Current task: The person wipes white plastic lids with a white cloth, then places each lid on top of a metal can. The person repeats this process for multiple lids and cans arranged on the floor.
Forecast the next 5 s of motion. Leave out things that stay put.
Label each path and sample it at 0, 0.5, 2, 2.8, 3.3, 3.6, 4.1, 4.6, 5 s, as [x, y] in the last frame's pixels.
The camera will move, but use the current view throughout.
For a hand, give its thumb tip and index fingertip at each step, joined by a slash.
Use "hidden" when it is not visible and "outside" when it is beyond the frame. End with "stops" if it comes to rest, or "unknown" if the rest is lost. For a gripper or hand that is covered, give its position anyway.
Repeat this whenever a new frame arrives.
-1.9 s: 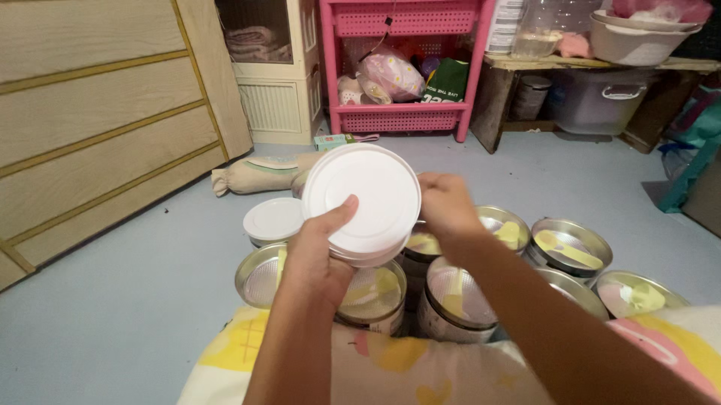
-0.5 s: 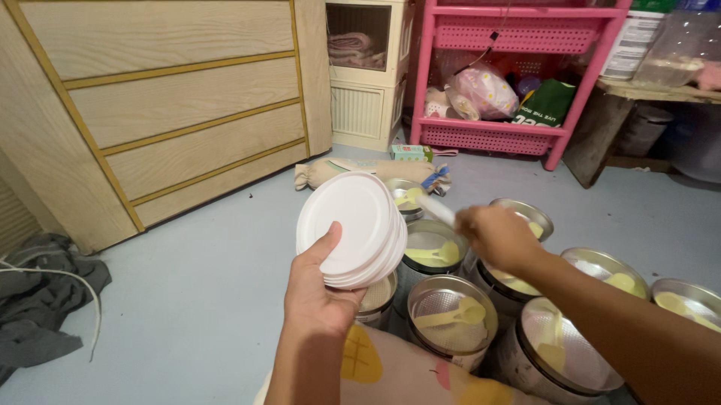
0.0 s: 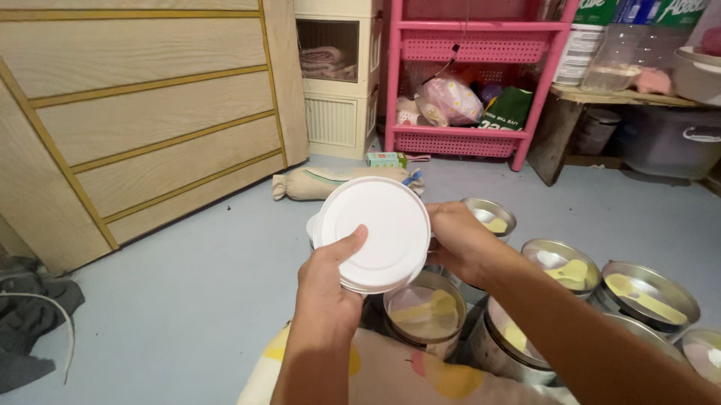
stack of white plastic lids: [373, 236] [315, 227] [460, 243] [552, 267] [542, 289] [546, 299] [547, 304] stops
white plastic lid: [313, 228] hidden [494, 292] hidden hidden hidden hidden hidden hidden
white plastic lid: [374, 231] [303, 219] [460, 228] [563, 256] [552, 271] [556, 281] [557, 285] stops
left hand: [358, 228]/[355, 220] [296, 221]/[307, 219] [443, 231]/[433, 230] [566, 243]/[486, 246] [526, 264]/[506, 274] [529, 269]/[490, 282] [533, 272]/[492, 283] [536, 269]/[498, 273] [533, 270]/[513, 259]
right hand: [413, 215]/[394, 218] [386, 194]/[374, 212] [508, 244]/[495, 243] [607, 237]/[575, 263] [587, 263]/[576, 283] [585, 274]/[575, 294] [588, 281]/[573, 298] [584, 280]/[578, 282] [601, 281]/[588, 282]

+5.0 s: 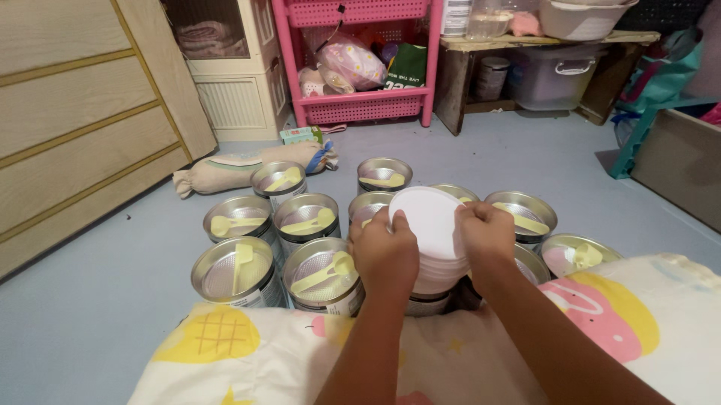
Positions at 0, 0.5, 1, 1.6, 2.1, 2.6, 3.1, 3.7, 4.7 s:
stack of white plastic lids: [430, 243] [430, 241] [458, 251] stops
white plastic lid: [429, 223] [425, 221] [374, 193] [531, 177] [485, 177] [434, 177] [375, 199] hidden [356, 192]
white wiping cloth: hidden hidden hidden outside outside [615, 121] [398, 155] [424, 146] [379, 185]
left hand: [399, 211]/[387, 206] [392, 207]/[385, 198] [348, 175]/[347, 181] [487, 173]/[495, 169] [462, 171]/[470, 162] [425, 183]/[437, 167] [350, 156]/[403, 142] [362, 145]/[428, 140] [298, 203]/[342, 176]
right hand: [463, 209]/[457, 213] [461, 206]/[455, 229] [536, 176]/[528, 181] [648, 306]/[666, 300] outside [640, 136]/[643, 133] [393, 180]/[394, 148] [392, 175]/[415, 154] [348, 227]/[352, 203]

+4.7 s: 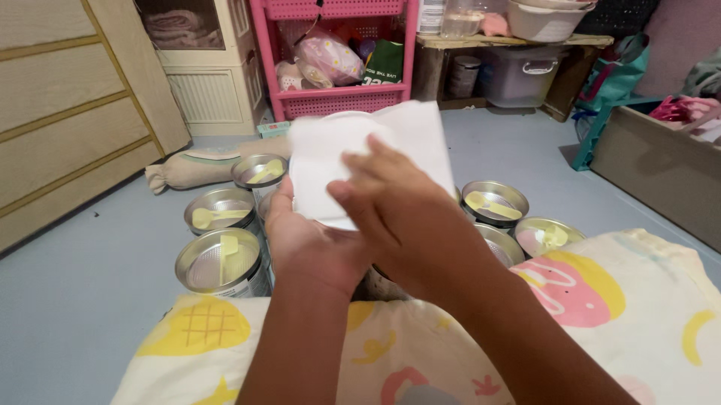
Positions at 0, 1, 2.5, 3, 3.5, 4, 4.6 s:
white plastic lid: [344, 171] [343, 203] [337, 215] [342, 215] [350, 214] [350, 203] [350, 190]
white wiping cloth: [370, 158] [365, 171] [355, 188] [358, 180] [361, 175] [365, 169] [348, 166]
left hand: [289, 182]/[330, 157] [300, 210]/[360, 183] [284, 206]/[332, 182] [292, 205]/[337, 193] [302, 203]/[354, 195] [302, 193]/[354, 188] [295, 174]/[345, 159]
right hand: [344, 193]/[344, 176] [332, 210]/[340, 209] [328, 236]/[328, 215] [325, 222]/[325, 198] [327, 222]/[333, 202] [331, 201]/[337, 187] [332, 224]/[330, 202]

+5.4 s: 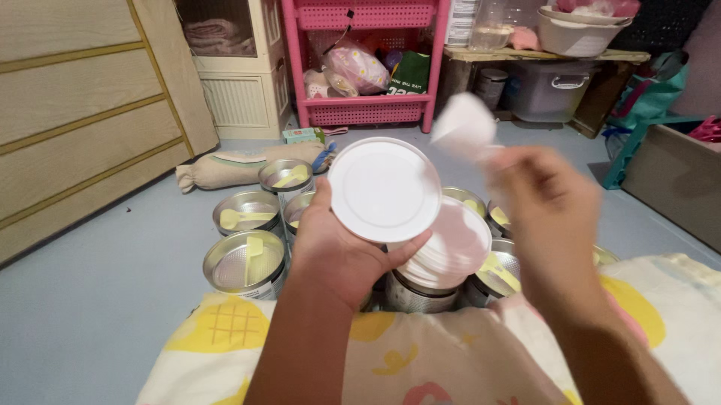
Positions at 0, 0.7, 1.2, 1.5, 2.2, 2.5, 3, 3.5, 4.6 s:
white plastic lid: [383, 189] [419, 183] [356, 207] [362, 215] [355, 224] [362, 237] [364, 240] [372, 207] [397, 205]
white wiping cloth: [466, 129] [436, 107] [330, 176] [360, 152] [364, 181] [366, 189] [371, 214] [342, 244] [450, 386]
left hand: [321, 180]/[376, 164] [362, 149]/[365, 170] [267, 163]/[340, 141] [311, 176]/[391, 145] [294, 192]/[346, 166] [322, 191]/[382, 165] [318, 196]/[373, 177] [318, 188]/[377, 171] [330, 172]/[389, 151]
right hand: [504, 162]/[493, 162] [470, 151]/[425, 151] [327, 296]/[350, 185] [334, 235]/[374, 161] [340, 261]/[376, 189] [332, 265]/[374, 192] [339, 294]/[373, 210] [344, 310]/[352, 252] [550, 256]/[529, 256]

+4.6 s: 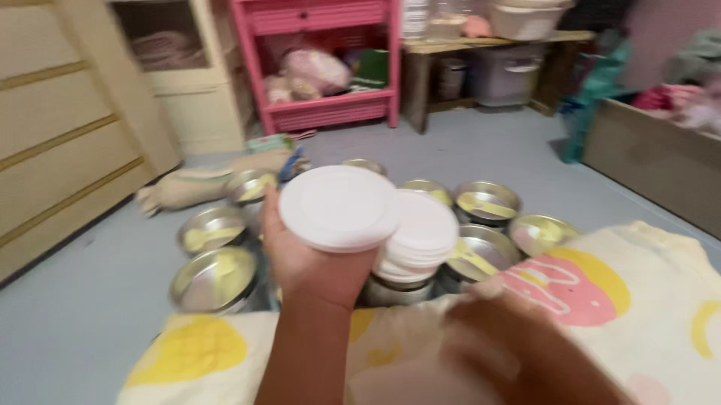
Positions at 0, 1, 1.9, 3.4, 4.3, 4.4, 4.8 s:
white plastic lid: [339, 207] [544, 231] [535, 233] [539, 233] [538, 235] [537, 228] [533, 234]
white wiping cloth: [406, 380] hidden hidden hidden hidden hidden [431, 397]
left hand: [265, 182]/[324, 154] [505, 225]/[484, 218] [498, 220]/[484, 213] [509, 252]/[512, 219] [524, 251]/[538, 213] [528, 240]/[542, 210] [383, 189]/[387, 174]
right hand: [485, 239]/[470, 241] [564, 232]/[572, 223] [558, 223]/[563, 224] [554, 256]/[541, 225] [564, 265]/[543, 219] [557, 260]/[541, 220] [534, 231]/[536, 207]

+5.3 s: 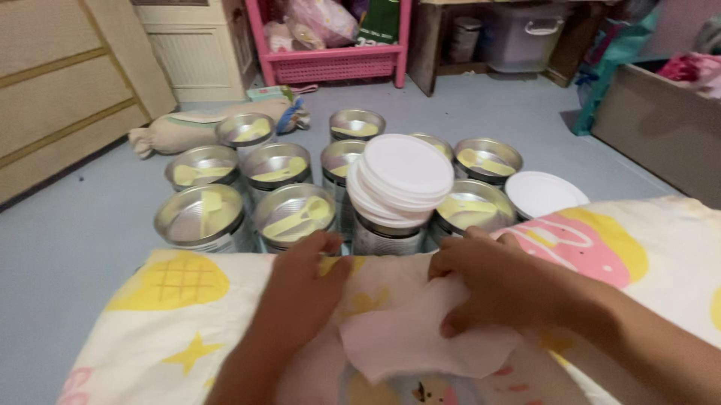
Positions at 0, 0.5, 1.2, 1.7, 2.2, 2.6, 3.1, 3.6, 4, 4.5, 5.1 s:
white plastic lid: [408, 166] [408, 166] [414, 157] [396, 154] [393, 153] [379, 127] [323, 128] [346, 106] [368, 140] [358, 143] [348, 146]
white wiping cloth: [419, 335] [400, 219] [502, 155] [489, 155] [493, 160] [498, 158] [547, 99] [383, 95] [397, 84] [383, 108] [344, 164]
left hand: [351, 255]/[341, 236] [387, 203]/[388, 205] [425, 212]/[391, 131] [410, 199]/[359, 134] [409, 187]/[355, 129] [391, 142]/[350, 128] [304, 116]/[333, 142] [308, 87]/[372, 70] [286, 110]/[393, 89] [334, 118]/[387, 98] [312, 137]/[358, 143]
right hand: [457, 327]/[438, 281] [418, 170]/[413, 155] [523, 156]/[512, 152] [504, 157]/[496, 157] [517, 154]/[502, 151] [520, 153]/[508, 146] [578, 110]/[555, 101] [367, 169]/[355, 108] [372, 131]/[371, 88] [357, 151]/[368, 108] [339, 216]/[333, 167]

